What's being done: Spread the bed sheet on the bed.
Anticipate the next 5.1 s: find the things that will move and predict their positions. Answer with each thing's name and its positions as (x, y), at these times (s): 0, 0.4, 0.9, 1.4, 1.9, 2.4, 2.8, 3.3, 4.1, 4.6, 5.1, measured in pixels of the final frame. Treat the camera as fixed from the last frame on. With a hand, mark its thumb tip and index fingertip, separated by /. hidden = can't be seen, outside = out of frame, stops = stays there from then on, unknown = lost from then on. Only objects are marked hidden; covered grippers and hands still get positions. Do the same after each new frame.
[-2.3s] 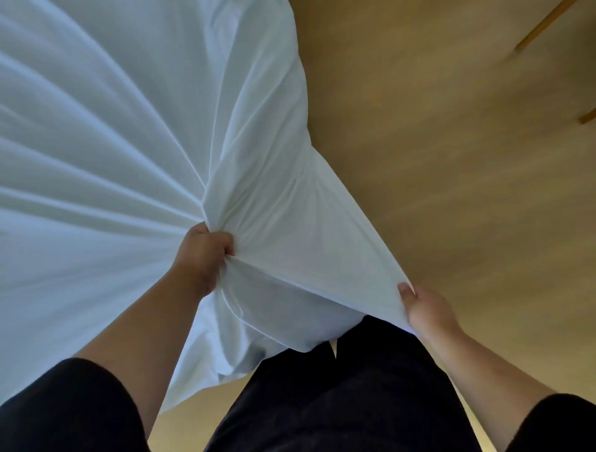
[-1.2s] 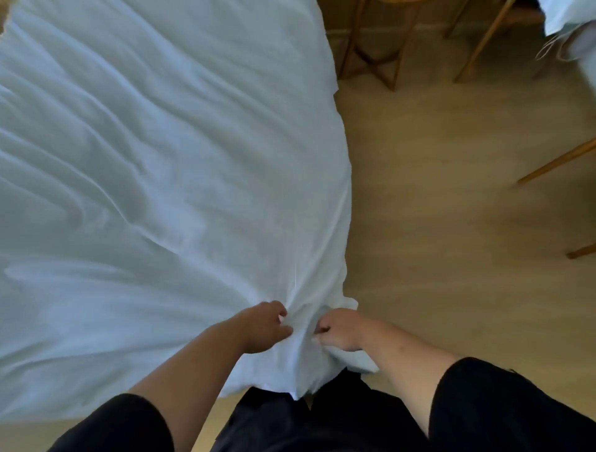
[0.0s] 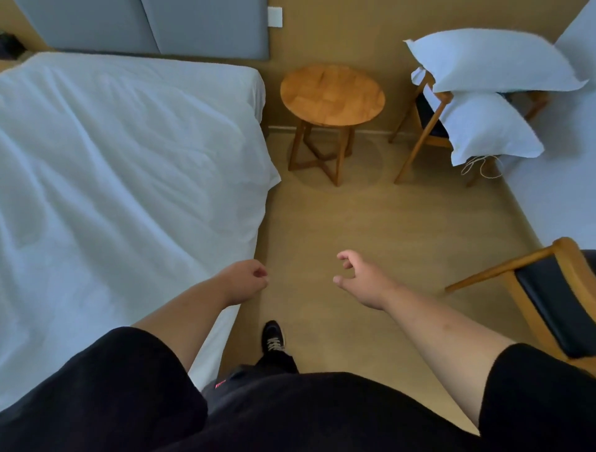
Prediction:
white bed sheet: (112, 205) (112, 205) (112, 205) (112, 205) (112, 205) (160, 66) (187, 40) (210, 28) (166, 66) (159, 83) (155, 107)
left hand: (268, 279)/(267, 274) (274, 157)/(273, 158) (282, 94)/(281, 98) (239, 67)/(240, 71) (219, 96)/(221, 88) (211, 85)/(210, 83) (193, 20)/(189, 16) outside (213, 91)/(209, 93) (184, 95)/(161, 96) (188, 112)/(170, 113)
right hand: (334, 277)/(337, 257) (324, 164)/(327, 154) (307, 98)/(305, 96) (280, 83)/(278, 85) (244, 102)/(248, 104) (240, 101)/(240, 106) (226, 26)/(228, 31) (238, 4)/(242, 5) (218, 75)/(209, 76) (184, 85)/(176, 83) (193, 100)/(184, 94)

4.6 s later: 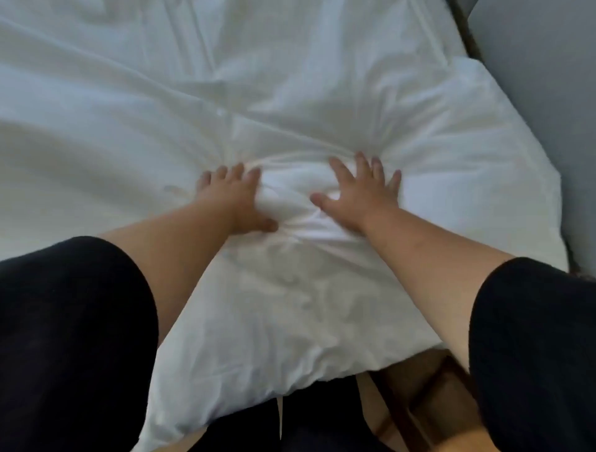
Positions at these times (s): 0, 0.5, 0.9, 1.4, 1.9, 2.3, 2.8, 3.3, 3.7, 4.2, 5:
white bed sheet: (270, 149) (213, 176) (141, 233) (98, 297) (19, 287) (47, 287) (175, 161) (247, 113) (279, 56) (349, 60) (280, 100)
left hand: (277, 223)/(257, 164) (248, 249)/(228, 208) (165, 333)/(148, 313) (123, 352)/(126, 356) (69, 450)/(80, 442) (42, 408)/(35, 396) (212, 215)/(176, 190) (264, 159)/(223, 121) (299, 89)/(268, 53) outside (300, 132)/(294, 106)
right hand: (314, 200)/(333, 161) (309, 223)/(329, 184) (181, 356)/(181, 310) (183, 335)/(190, 336) (128, 431)/(138, 441) (162, 374)/(186, 366) (275, 214)/(300, 177) (295, 166)/(321, 134) (384, 79)/(424, 64) outside (408, 70)/(425, 49)

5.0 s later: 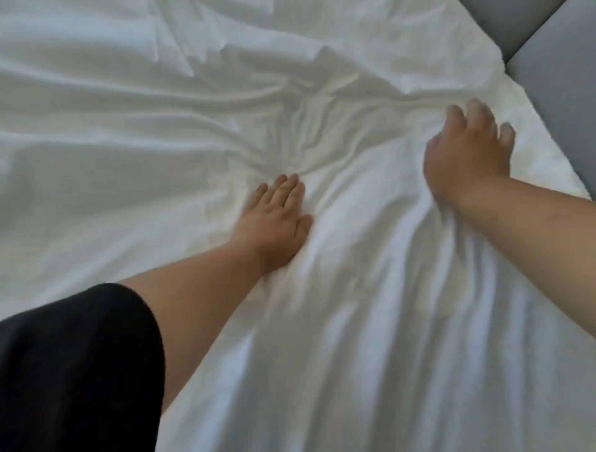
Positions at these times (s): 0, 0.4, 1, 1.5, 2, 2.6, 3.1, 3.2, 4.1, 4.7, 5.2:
white bed sheet: (279, 177) (172, 336) outside outside outside outside outside outside outside outside outside
left hand: (307, 214)/(298, 180) outside/(156, 429) outside outside outside outside outside outside outside outside outside
right hand: (441, 136)/(459, 109) (191, 451)/(211, 386) outside outside outside outside outside outside outside outside outside

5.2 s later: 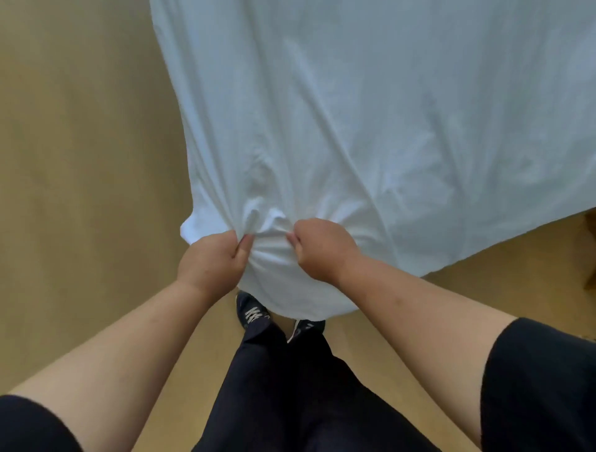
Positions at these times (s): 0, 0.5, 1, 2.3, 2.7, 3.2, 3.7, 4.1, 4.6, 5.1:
white bed sheet: (372, 126) (380, 74) (385, 73) (365, 113) (371, 98) (347, 165) (319, 184) (300, 179) (293, 174) (309, 147)
left hand: (245, 233)/(227, 259) (229, 262)/(206, 280) (288, 211)/(309, 209) (301, 195)/(291, 195) (271, 246)/(271, 237) (246, 260)/(278, 249) (196, 268)/(226, 263) (231, 243)/(244, 244) (224, 252)/(218, 246) (214, 249)/(212, 240)
right hand: (291, 231)/(303, 244) (313, 256)/(315, 270) (318, 251)/(329, 243) (315, 226)/(312, 232) (284, 249)/(277, 264) (295, 291)/(304, 295) (290, 335)/(276, 357) (255, 292)/(276, 305) (256, 302)/(257, 299) (260, 297)/(259, 303)

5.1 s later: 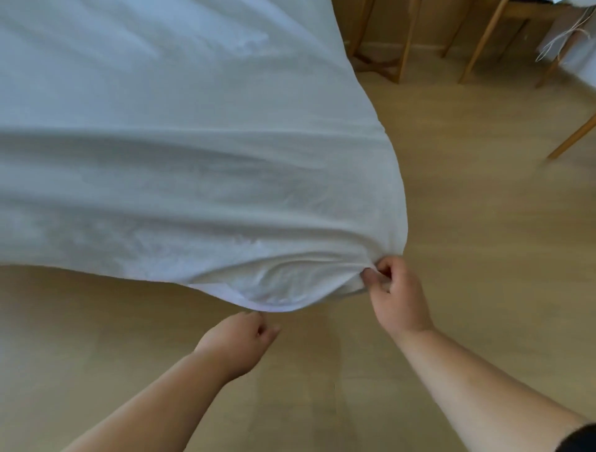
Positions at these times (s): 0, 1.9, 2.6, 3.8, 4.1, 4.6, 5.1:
white bed sheet: (191, 140) (202, 145) (93, 94) outside stops
left hand: (278, 323)/(263, 330) (285, 303)/(284, 280) (127, 331)/(134, 327) unknown
right hand: (366, 267)/(376, 272) (382, 285)/(386, 306) (230, 328)/(239, 279) unknown

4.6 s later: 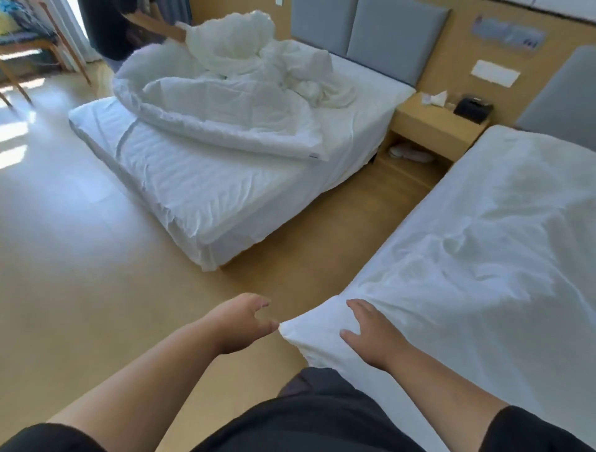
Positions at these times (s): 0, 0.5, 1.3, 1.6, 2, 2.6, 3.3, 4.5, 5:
white bed sheet: (494, 280) (494, 280) (494, 280) (494, 280) (494, 280) (494, 280) (572, 161) (563, 175) outside
left hand: (278, 319)/(269, 295) (325, 180)/(328, 174) (398, 104)/(401, 110) (434, 104)/(438, 109) (481, 101)/(485, 105) (516, 114)/(513, 119) (544, 133)/(543, 136) (524, 146)/(531, 148) (553, 103)/(554, 110)
right hand: (343, 327)/(349, 297) (350, 212)/(363, 203) (418, 136)/(434, 138) (446, 130)/(463, 135) (493, 129)/(507, 134) (520, 134)/(523, 142) (538, 163)/(535, 164) (507, 157)/(519, 169) (536, 121)/(533, 125)

